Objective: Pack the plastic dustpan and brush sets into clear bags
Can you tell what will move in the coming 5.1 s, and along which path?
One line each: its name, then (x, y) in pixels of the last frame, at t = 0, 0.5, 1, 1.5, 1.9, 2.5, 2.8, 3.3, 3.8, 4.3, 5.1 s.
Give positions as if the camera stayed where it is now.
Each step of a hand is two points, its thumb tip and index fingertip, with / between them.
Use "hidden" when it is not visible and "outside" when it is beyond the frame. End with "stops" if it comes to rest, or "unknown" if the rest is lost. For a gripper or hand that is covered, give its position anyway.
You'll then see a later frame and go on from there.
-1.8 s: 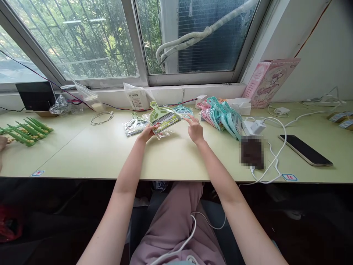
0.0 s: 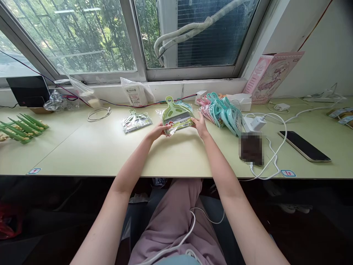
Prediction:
bagged green dustpan and brush set: (177, 116) (182, 114) (176, 114) (179, 116) (178, 115) (175, 118) (176, 118) (138, 120) stops
teal plastic dustpan: (184, 108) (184, 108) (184, 108) (184, 108) (184, 108) (184, 108) (184, 108) (184, 108) (184, 108) (178, 102) (176, 124)
teal hand brush: (184, 109) (184, 109) (184, 109) (184, 109) (184, 109) (184, 109) (184, 109) (184, 109) (184, 109) (178, 102) (175, 124)
clear plastic bag: (184, 109) (184, 109) (184, 109) (184, 109) (184, 109) (184, 109) (184, 109) (184, 109) (184, 109) (177, 102) (175, 126)
colorful paper label card: hidden hidden hidden hidden hidden hidden hidden (181, 113) (181, 113) (178, 112) (177, 134)
left hand: (172, 127)/(173, 125) (180, 130)/(169, 111) (165, 117)/(166, 120) (168, 120)/(169, 123) (174, 123)/(163, 119) unknown
right hand: (191, 118)/(193, 113) (194, 117)/(194, 118) (186, 117)/(185, 116) (179, 123)/(193, 117) (182, 121)/(192, 115) (186, 117)/(187, 117) (187, 116)/(187, 118) (190, 116)/(186, 121) (187, 124)/(185, 121) (175, 118)/(177, 112) (178, 138)/(176, 132)

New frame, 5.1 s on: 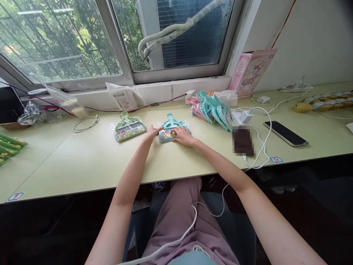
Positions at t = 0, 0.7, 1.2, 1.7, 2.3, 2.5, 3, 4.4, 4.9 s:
teal plastic dustpan: (174, 128) (175, 128) (170, 130) (161, 123) (166, 116) (167, 117) (174, 123) (184, 123) (177, 123)
teal hand brush: (173, 129) (174, 129) (169, 130) (160, 124) (166, 118) (168, 119) (173, 123) (185, 123) (177, 123)
clear plastic bag: (173, 130) (175, 129) (174, 128) (162, 124) (167, 117) (169, 118) (172, 120) (131, 119) (129, 128)
colorful paper label card: (172, 135) (175, 133) (173, 134) (166, 127) (173, 124) (174, 125) (181, 126) (188, 124) (183, 126)
left hand: (165, 128)/(158, 125) (165, 133)/(165, 129) (167, 127)/(167, 128) (153, 123)/(154, 122) (158, 118)/(158, 117) (160, 118)/(160, 116) (164, 119)/(167, 123) (116, 125)/(121, 123) (159, 118)/(156, 113)
right hand: (173, 140)/(171, 133) (178, 140)/(171, 134) (177, 139)/(170, 133) (174, 135)/(174, 138) (183, 123)/(188, 115) (181, 125)/(185, 119) (184, 125)/(188, 125) (189, 121)/(193, 119) (185, 121)/(188, 120)

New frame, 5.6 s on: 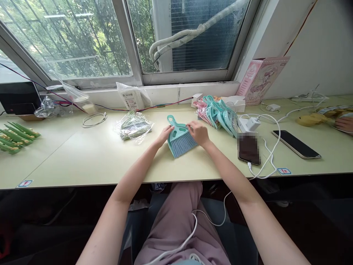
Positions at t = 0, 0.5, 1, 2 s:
teal plastic dustpan: (181, 139) (181, 144) (183, 144) (164, 135)
left hand: (175, 127)/(177, 128) (180, 130)/(180, 132) (181, 128)/(181, 132) (158, 124)/(158, 128)
right hand: (188, 127)/(186, 126) (184, 129)/(185, 135) (186, 127)/(185, 133) unknown

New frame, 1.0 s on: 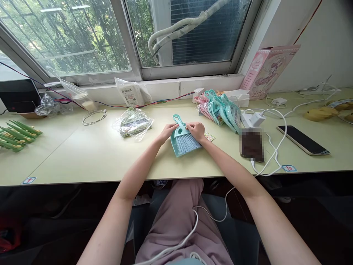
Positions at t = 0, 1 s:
teal plastic dustpan: (183, 141) (164, 131)
left hand: (181, 124)/(182, 128) (158, 120)/(158, 124)

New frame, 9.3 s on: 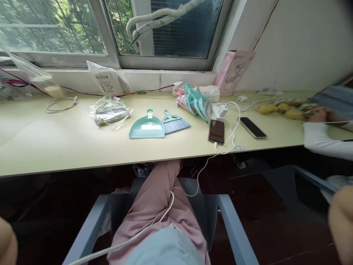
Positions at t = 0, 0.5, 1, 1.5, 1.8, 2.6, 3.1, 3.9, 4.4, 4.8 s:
teal plastic dustpan: (147, 127) (147, 127) (147, 127) (149, 114) (151, 113) (164, 116) (164, 116) (163, 114) (164, 112) (167, 114)
teal hand brush: (174, 123) (174, 123) (174, 123) (177, 124) (172, 113) (164, 117) (164, 117) (162, 114) (164, 113) (166, 114)

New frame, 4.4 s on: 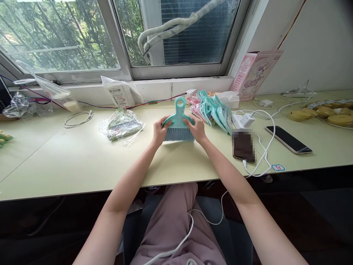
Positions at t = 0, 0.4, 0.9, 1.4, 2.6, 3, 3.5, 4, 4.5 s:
teal plastic dustpan: (179, 125) (182, 128) (172, 124) (163, 123) (164, 123) (169, 121) (172, 125) stops
teal hand brush: (179, 127) (182, 128) (173, 125) (164, 124) (165, 124) (168, 121) (172, 124) stops
colorful paper label card: hidden hidden hidden (191, 129) (189, 125) (188, 118) (181, 126) (179, 125) (175, 129)
left hand: (173, 121)/(175, 118) (177, 123)/(178, 118) (169, 124)/(166, 122) (160, 122)/(157, 120) (161, 123)/(158, 122) (164, 123)/(163, 120) (171, 125)/(168, 123) (172, 127)/(167, 122) (169, 127)/(164, 123)
right hand: (183, 118)/(183, 117) (183, 118)/(184, 117) (192, 115)/(186, 116) (192, 132)/(189, 123) (188, 125)/(192, 116) (187, 121)/(188, 121) (180, 126)/(184, 130) (177, 125)/(182, 130) (175, 127)/(181, 133)

